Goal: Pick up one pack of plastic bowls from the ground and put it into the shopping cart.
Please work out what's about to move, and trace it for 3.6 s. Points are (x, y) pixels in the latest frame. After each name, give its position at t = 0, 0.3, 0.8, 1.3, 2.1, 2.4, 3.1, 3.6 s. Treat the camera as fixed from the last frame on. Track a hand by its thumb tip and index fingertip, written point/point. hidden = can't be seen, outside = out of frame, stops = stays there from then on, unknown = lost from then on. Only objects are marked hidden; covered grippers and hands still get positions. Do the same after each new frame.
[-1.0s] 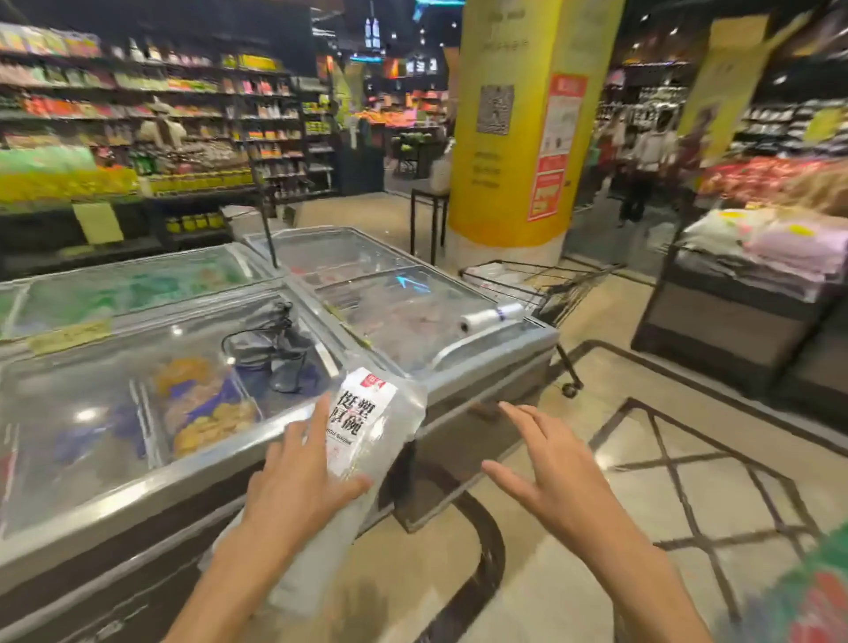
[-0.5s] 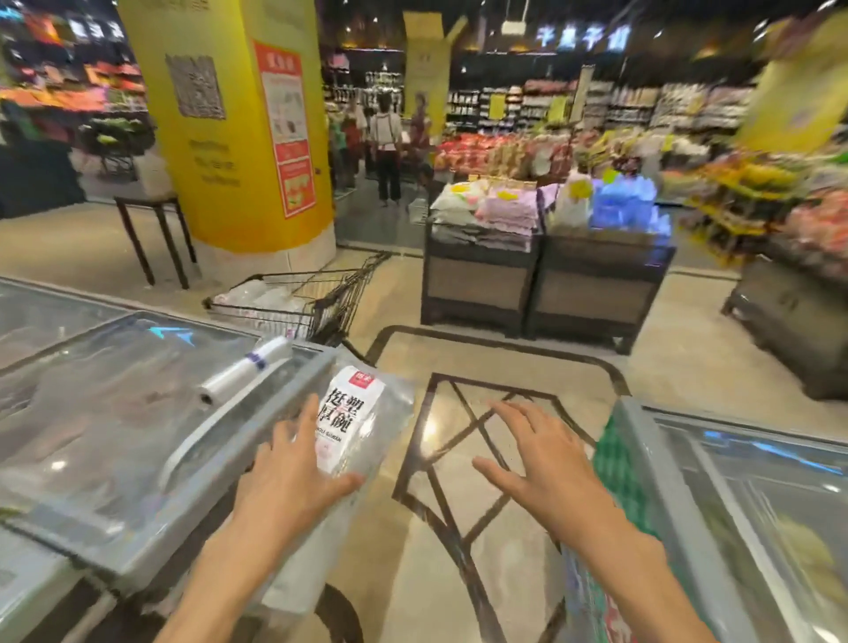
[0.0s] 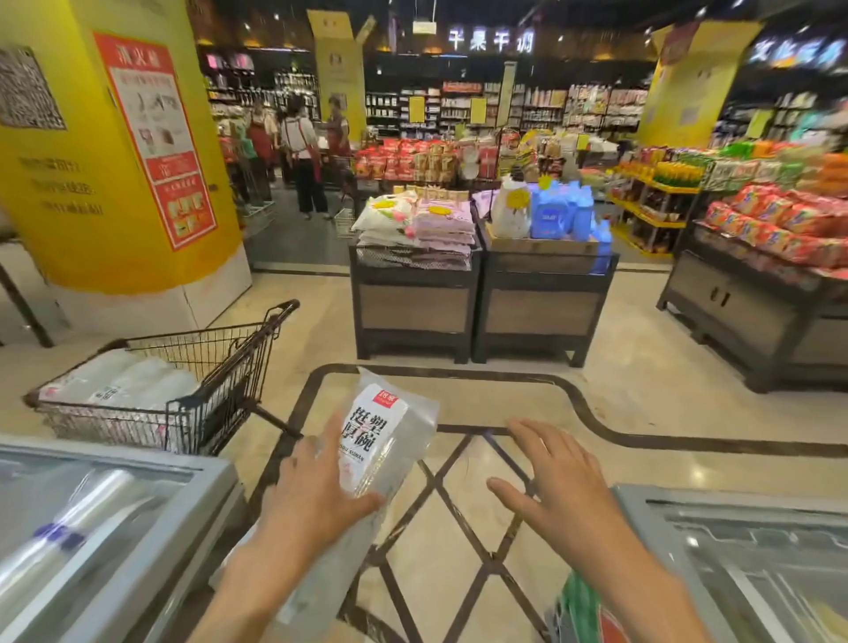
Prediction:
clear pack of plastic bowls: (342, 501) (380, 361) (362, 270) (309, 233) (186, 248) (162, 267) (168, 329) (175, 371)
left hand: (388, 490)/(335, 398) (407, 355)/(365, 301) (377, 268)/(346, 240) (319, 227)/(289, 212) (186, 241)/(146, 241) (153, 260)/(122, 267) (151, 336)/(150, 335) (152, 376)/(164, 383)
right hand: (493, 472)/(509, 412) (464, 333)/(476, 300) (408, 251)/(412, 232) (339, 211)/(338, 198) (188, 216)/(168, 209) (143, 233)/(114, 230) (102, 276)/(70, 282) (102, 290)/(71, 302)

